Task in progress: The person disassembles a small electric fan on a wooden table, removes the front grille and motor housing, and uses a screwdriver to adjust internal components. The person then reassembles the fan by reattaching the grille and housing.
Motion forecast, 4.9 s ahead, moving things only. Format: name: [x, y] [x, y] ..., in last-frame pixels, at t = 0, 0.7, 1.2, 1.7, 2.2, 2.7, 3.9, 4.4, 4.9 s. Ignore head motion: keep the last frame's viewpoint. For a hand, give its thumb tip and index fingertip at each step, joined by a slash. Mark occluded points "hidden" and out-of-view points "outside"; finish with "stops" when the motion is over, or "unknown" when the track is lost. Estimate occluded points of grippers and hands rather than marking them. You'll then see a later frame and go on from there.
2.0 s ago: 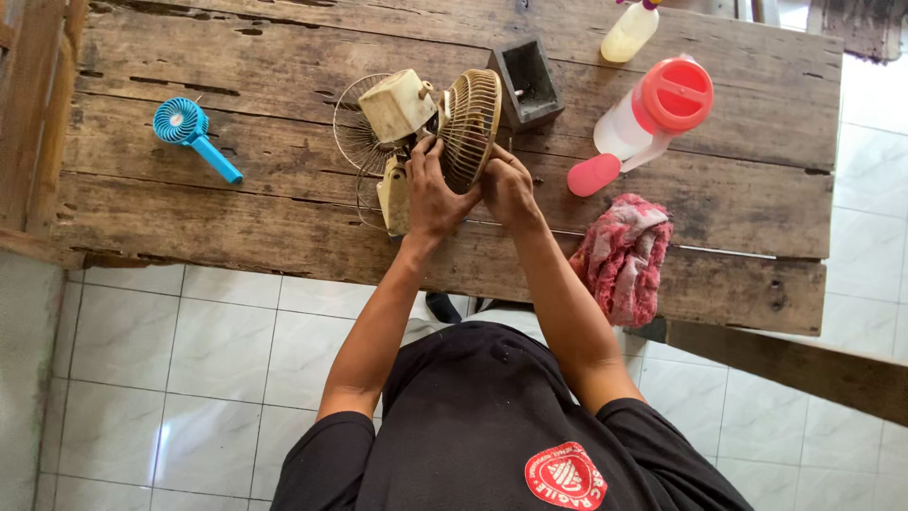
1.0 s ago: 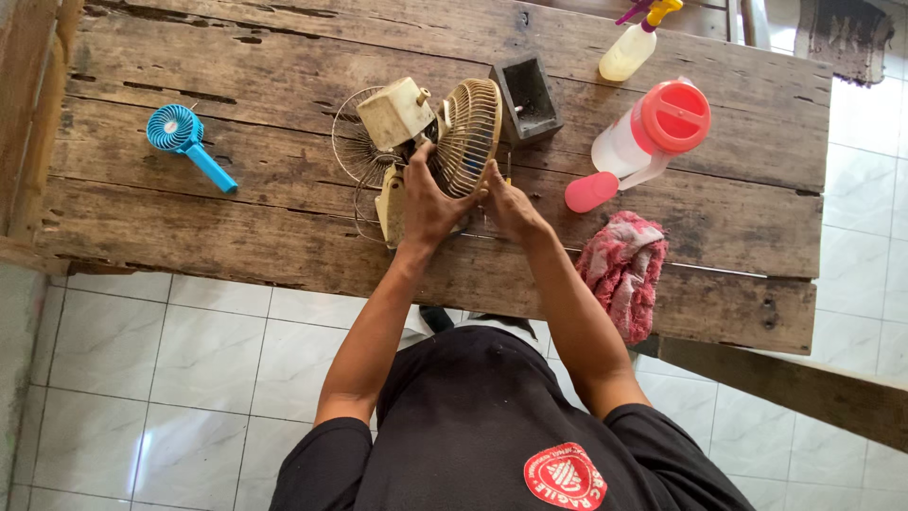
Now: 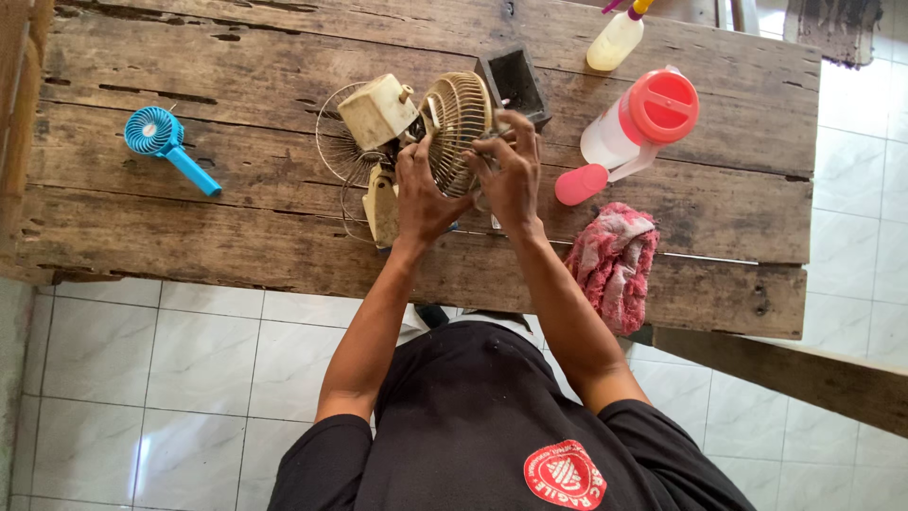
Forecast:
gray cleaning rag: [492, 142] [497, 153] [495, 155] [488, 157] [463, 215] [456, 214] [466, 207] [468, 199] [463, 211]
left hand: [481, 189]/[426, 133] [480, 192]/[435, 141] [479, 191]/[426, 144] [481, 191]/[428, 144] [472, 190]/[417, 141] [469, 194]/[423, 145] [466, 191]/[425, 151] [464, 185]/[421, 146] [462, 183]/[419, 144]
right hand: [469, 156]/[478, 146] [487, 152]/[490, 135] [499, 141]/[512, 137] [496, 159]/[469, 147] [494, 166]/[463, 175] [505, 151]/[451, 144] [510, 155]/[480, 136] [481, 204]/[465, 169] [462, 206]/[448, 183]

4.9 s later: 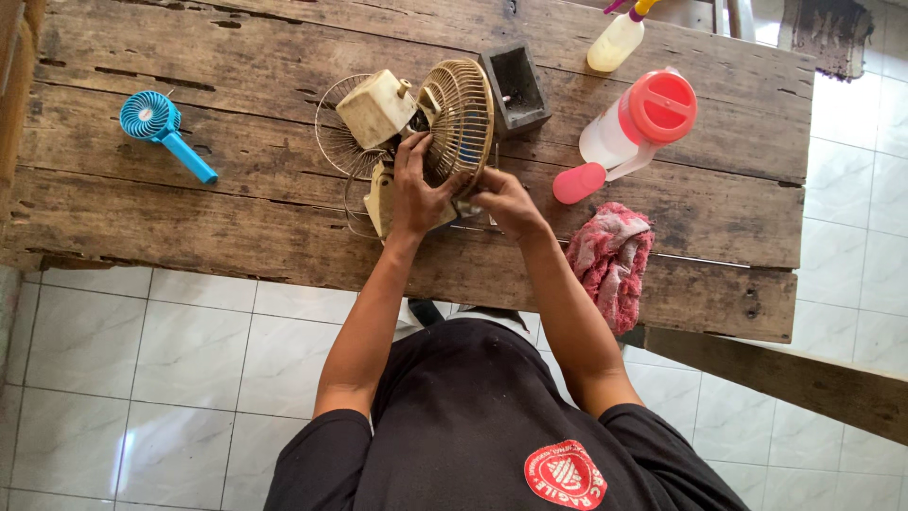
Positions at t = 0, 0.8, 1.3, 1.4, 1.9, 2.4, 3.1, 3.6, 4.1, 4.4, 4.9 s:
gray cleaning rag: [470, 203] [464, 203] [472, 199] [475, 204] [473, 193] [510, 137] [475, 144] [441, 146] [453, 157] [476, 143] [503, 149]
left hand: [470, 174]/[427, 134] [470, 182]/[421, 124] [467, 169]/[419, 121] [469, 170]/[423, 120] [468, 169]/[424, 120] [468, 169]/[421, 123] [477, 180]/[429, 131] [457, 174]/[426, 130] [473, 177]/[435, 132] [476, 184]/[439, 138] [488, 189]/[450, 141]
right hand: [469, 198]/[455, 174] [532, 133]/[474, 130] [504, 151]/[480, 132] [492, 159]/[486, 133] [469, 191]/[459, 170] [515, 126]/[509, 123] [463, 144]/[471, 123] [448, 167]/[437, 146] [456, 163]/[462, 145] [485, 138]/[484, 137] [511, 137]/[513, 127]

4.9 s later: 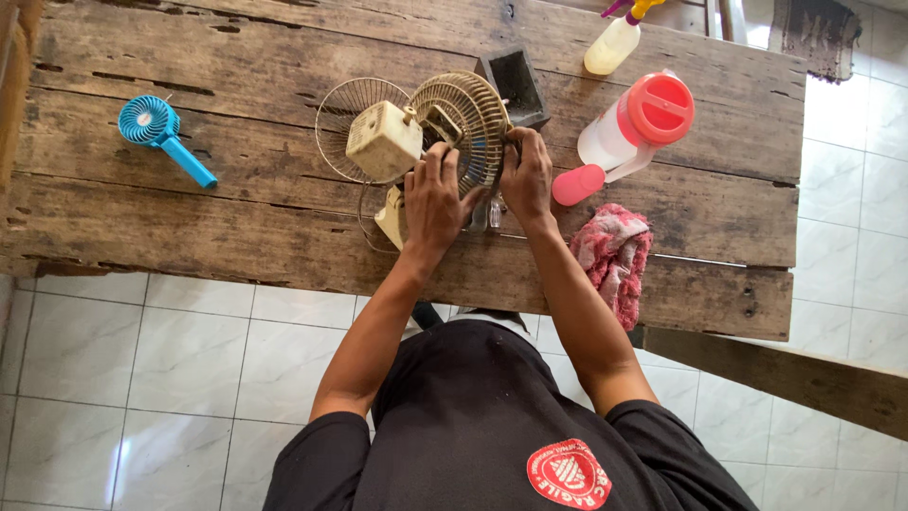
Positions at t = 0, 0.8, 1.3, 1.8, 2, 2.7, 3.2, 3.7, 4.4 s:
beige table fan: [427, 143] [430, 155] [433, 158] [434, 162] [433, 158] [413, 136] stops
gray cleaning rag: [502, 156] [471, 197] [474, 200] [480, 198] [479, 185] [496, 183] [493, 171] [477, 167] [449, 183]
left hand: [488, 195]/[450, 148] [484, 211]/[464, 170] [487, 213]/[466, 170] [484, 214]/[467, 173] [484, 209]/[465, 169] [480, 183]/[436, 137] [478, 179]/[427, 136] [475, 177]/[429, 134] [447, 172]/[433, 137]
right hand: [510, 144]/[513, 135] [448, 139]/[466, 145] [463, 142]/[470, 153] [462, 149]/[471, 154] [470, 139]/[468, 145] [502, 127]/[517, 134] [532, 119]/[520, 115] [478, 166]/[478, 140] [450, 169]/[453, 165]

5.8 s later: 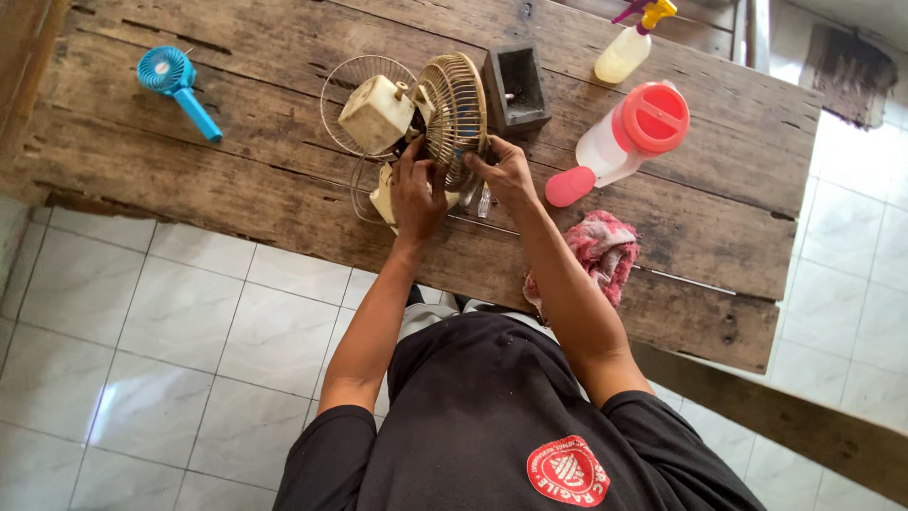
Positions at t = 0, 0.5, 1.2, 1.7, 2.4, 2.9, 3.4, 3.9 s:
beige table fan: [418, 128] [405, 139] [405, 149] [405, 148] [402, 148] [398, 156] [409, 155] [406, 155]
gray cleaning rag: [472, 182] [471, 204] [457, 219] [456, 218] [470, 172] [445, 166] [458, 122] [470, 132]
left hand: [440, 165]/[432, 164] [456, 196]/[425, 169] [449, 202]/[414, 174] [448, 203]/[416, 164] [457, 204]/[411, 163] stops
right hand: [465, 156]/[463, 142] [468, 174]/[448, 142] [447, 189]/[438, 179] [456, 181]/[448, 163] [489, 143]/[481, 128] [428, 173]/[421, 152] [450, 141]/[443, 118] [466, 133]/[466, 103]

